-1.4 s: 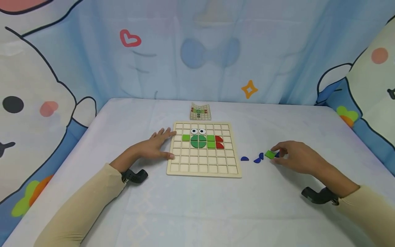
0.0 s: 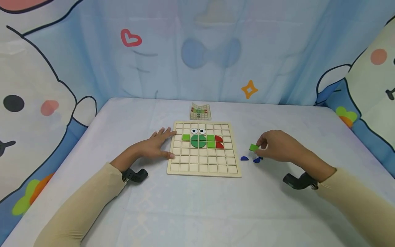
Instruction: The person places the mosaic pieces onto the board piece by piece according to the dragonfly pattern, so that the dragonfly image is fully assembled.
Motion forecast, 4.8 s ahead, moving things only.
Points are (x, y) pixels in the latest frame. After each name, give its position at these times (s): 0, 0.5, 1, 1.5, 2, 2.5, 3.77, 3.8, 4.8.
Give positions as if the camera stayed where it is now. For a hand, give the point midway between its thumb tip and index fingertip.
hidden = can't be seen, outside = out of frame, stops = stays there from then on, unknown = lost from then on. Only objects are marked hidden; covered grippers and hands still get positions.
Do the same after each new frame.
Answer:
green square tile: (254, 148) (205, 147) (188, 145) stops
right hand: (265, 150) (218, 149) (202, 145) (199, 144) (198, 144) (209, 160) (295, 151) stops

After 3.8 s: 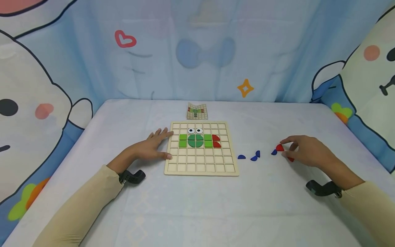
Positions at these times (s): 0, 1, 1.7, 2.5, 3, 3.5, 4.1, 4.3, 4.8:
red quarter-circle tile: (280, 148) (277, 145) (243, 139) (198, 140) (178, 138) (174, 138) stops
right hand: (291, 149) (289, 147) (256, 141) (211, 140) (192, 138) (189, 138) stops

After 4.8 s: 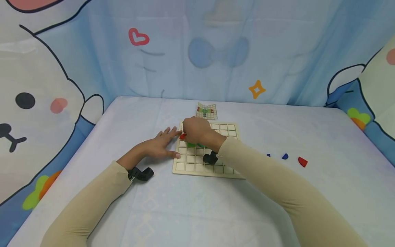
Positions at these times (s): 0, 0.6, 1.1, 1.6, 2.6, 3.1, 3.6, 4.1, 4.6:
red quarter-circle tile: (302, 162) (302, 162) (302, 162) (302, 162) (303, 162) (302, 161) (298, 160) (289, 162) (289, 161)
right hand: (197, 137) (196, 137) (201, 154) (244, 210) (308, 166) (311, 164) (310, 162) (302, 163) (299, 162)

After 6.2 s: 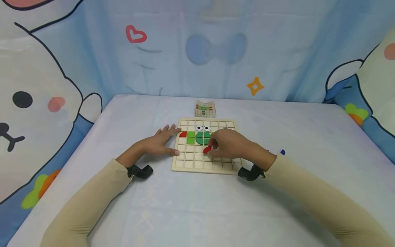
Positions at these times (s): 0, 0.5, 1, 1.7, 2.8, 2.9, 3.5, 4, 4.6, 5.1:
red quarter-circle tile: (207, 150) (184, 141) stops
blue semicircle tile: (267, 153) (267, 153) (267, 153) (267, 153) (267, 153) (267, 153) (267, 153) (266, 152) (266, 148) (229, 149)
right hand: (221, 150) (198, 141) (196, 141) (198, 142) (258, 161) (261, 159) (279, 152) (278, 153) (277, 151) (242, 152)

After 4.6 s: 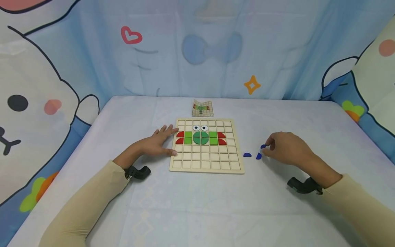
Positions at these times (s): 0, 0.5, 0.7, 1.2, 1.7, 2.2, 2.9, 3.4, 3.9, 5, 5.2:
blue semicircle tile: (263, 146) (226, 148) (210, 150) (198, 147) stops
right hand: (273, 150) (239, 151) (223, 151) (211, 148) (210, 149) (208, 148) (232, 150) (264, 157) (261, 158) (254, 160) (254, 162)

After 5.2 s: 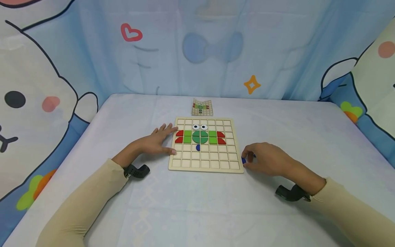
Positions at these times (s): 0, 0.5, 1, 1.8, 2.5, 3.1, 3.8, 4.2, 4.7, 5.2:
blue semicircle tile: (244, 161) (246, 170) (246, 171) (212, 151) (168, 141) (168, 141) (166, 140) (167, 139) (194, 151) (198, 154)
right hand: (254, 162) (254, 171) (254, 173) (222, 154) (214, 148) (182, 141) (180, 142) (181, 140) (203, 153) (206, 156)

